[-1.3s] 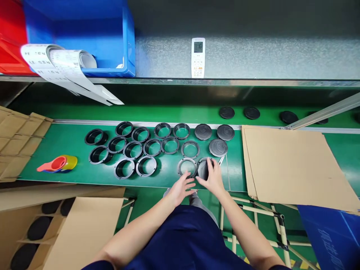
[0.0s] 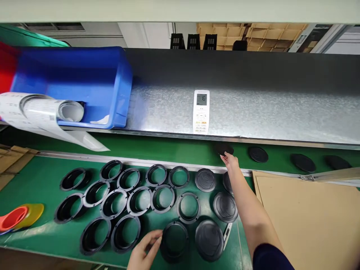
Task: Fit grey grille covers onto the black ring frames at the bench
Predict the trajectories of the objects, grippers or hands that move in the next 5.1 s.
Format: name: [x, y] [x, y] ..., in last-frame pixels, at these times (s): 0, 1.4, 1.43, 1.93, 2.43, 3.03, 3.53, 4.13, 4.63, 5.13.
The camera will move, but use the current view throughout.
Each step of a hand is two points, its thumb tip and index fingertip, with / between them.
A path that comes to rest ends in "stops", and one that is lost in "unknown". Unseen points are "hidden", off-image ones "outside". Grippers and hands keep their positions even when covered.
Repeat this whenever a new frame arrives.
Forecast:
round grey grille cover: [225, 149] outside outside outside [187, 211] [185, 200] [189, 206] stops
round grey grille cover: [258, 154] [258, 154] [258, 154] [258, 154] [258, 154] [258, 154] [235, 176] [189, 218] [197, 241] [186, 254]
left hand: [162, 240]/[163, 235] outside outside [162, 261]/[186, 266] outside/[176, 245] [165, 263]/[172, 242] unknown
right hand: [225, 149]/[225, 152] outside outside outside [181, 223]/[189, 197] [178, 204]/[183, 186] unknown

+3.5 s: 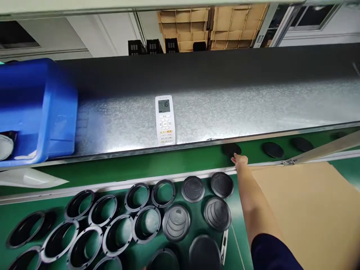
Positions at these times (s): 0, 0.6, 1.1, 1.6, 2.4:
round grey grille cover: [220, 177] [178, 239] [191, 261] outside outside

